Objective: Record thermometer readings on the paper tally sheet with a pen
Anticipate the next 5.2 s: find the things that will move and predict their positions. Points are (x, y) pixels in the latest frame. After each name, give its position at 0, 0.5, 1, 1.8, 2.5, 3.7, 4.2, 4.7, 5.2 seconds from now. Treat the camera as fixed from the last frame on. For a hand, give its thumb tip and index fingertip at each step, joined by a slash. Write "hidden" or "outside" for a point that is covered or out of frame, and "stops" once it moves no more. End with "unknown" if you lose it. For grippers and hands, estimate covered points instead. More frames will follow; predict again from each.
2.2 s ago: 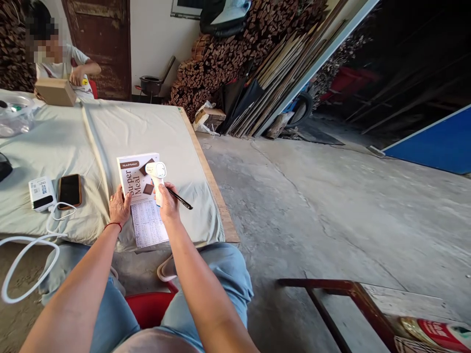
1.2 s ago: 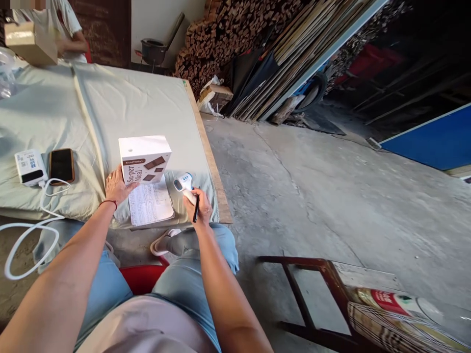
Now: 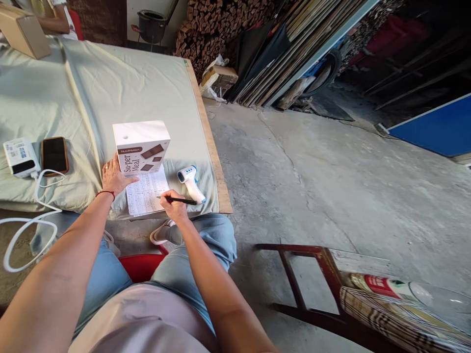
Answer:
white and brown Super Meal box: (141, 149) (141, 149) (140, 149) (140, 148) (132, 144) (135, 146) (142, 150) stops
white infrared thermometer: (191, 182) (191, 182) (191, 182) (191, 182) (177, 171) (165, 158) (189, 182) (189, 187) (189, 187)
black pen: (179, 200) (179, 200) (181, 200) (181, 201) (196, 190) (182, 185) (191, 207) (180, 202) (177, 203)
right hand: (162, 197)/(162, 199) (163, 197)/(163, 199) (163, 196)/(164, 199) (165, 196)/(165, 199) (175, 178)/(181, 178) (163, 170)/(173, 169) (179, 189)/(173, 182) (163, 200)/(161, 201) (160, 201)/(160, 203)

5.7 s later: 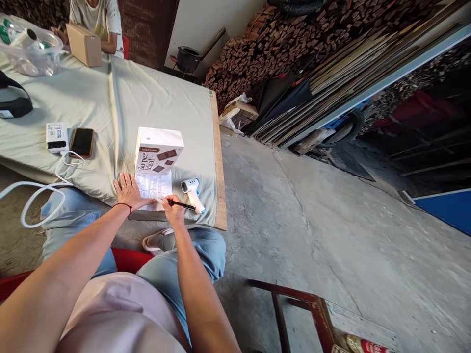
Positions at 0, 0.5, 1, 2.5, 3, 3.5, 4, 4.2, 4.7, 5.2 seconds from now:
white infrared thermometer: (192, 193) (192, 193) (192, 193) (168, 151) (167, 151) (186, 183) (192, 196) stops
black pen: (179, 204) (180, 204) (183, 205) (184, 170) (182, 169) (193, 202) (186, 207) (184, 209) stops
right hand: (164, 199)/(164, 201) (165, 198)/(164, 201) (167, 197)/(166, 200) (169, 154)/(176, 159) (167, 153)/(174, 159) (185, 190)/(191, 190) unknown

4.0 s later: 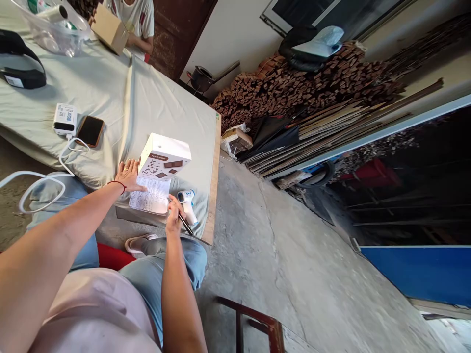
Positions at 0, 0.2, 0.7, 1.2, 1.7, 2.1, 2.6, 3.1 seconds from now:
left hand: (146, 188)/(137, 162) (147, 194)/(130, 166) (149, 200)/(131, 172) (150, 203)/(132, 172) stops

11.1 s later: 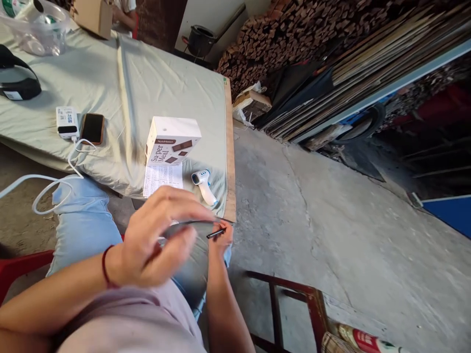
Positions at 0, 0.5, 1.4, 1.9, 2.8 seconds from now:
white and brown Super Meal box: (172, 141) (172, 141) (188, 129) (185, 132) (180, 137)
black pen: (216, 232) (213, 201) (215, 154) (210, 157) (203, 161)
paper tally sheet: (163, 177) (163, 177) (162, 170) (164, 177) (158, 160)
left hand: (180, 220)/(191, 214) (142, 163)/(141, 153) (143, 161)/(147, 159) (150, 165)/(153, 159) (145, 151)/(150, 150)
right hand: (219, 225)/(221, 224) (197, 189)/(214, 184) (199, 137)/(211, 126) unknown

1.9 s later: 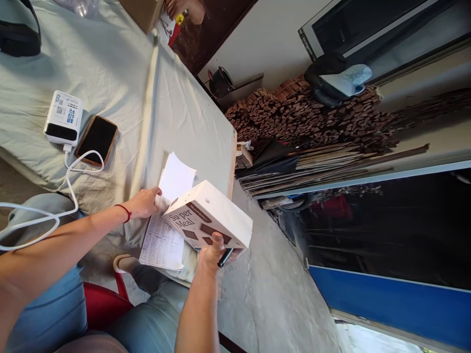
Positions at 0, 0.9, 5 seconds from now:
white and brown Super Meal box: (227, 207) (216, 208) hidden
white infrared thermometer: (202, 247) (202, 247) (188, 204)
black pen: (245, 249) (232, 247) (197, 231)
paper tally sheet: (165, 224) (163, 199) (167, 213)
left hand: (156, 208)/(160, 197) (153, 184)/(158, 183) unknown

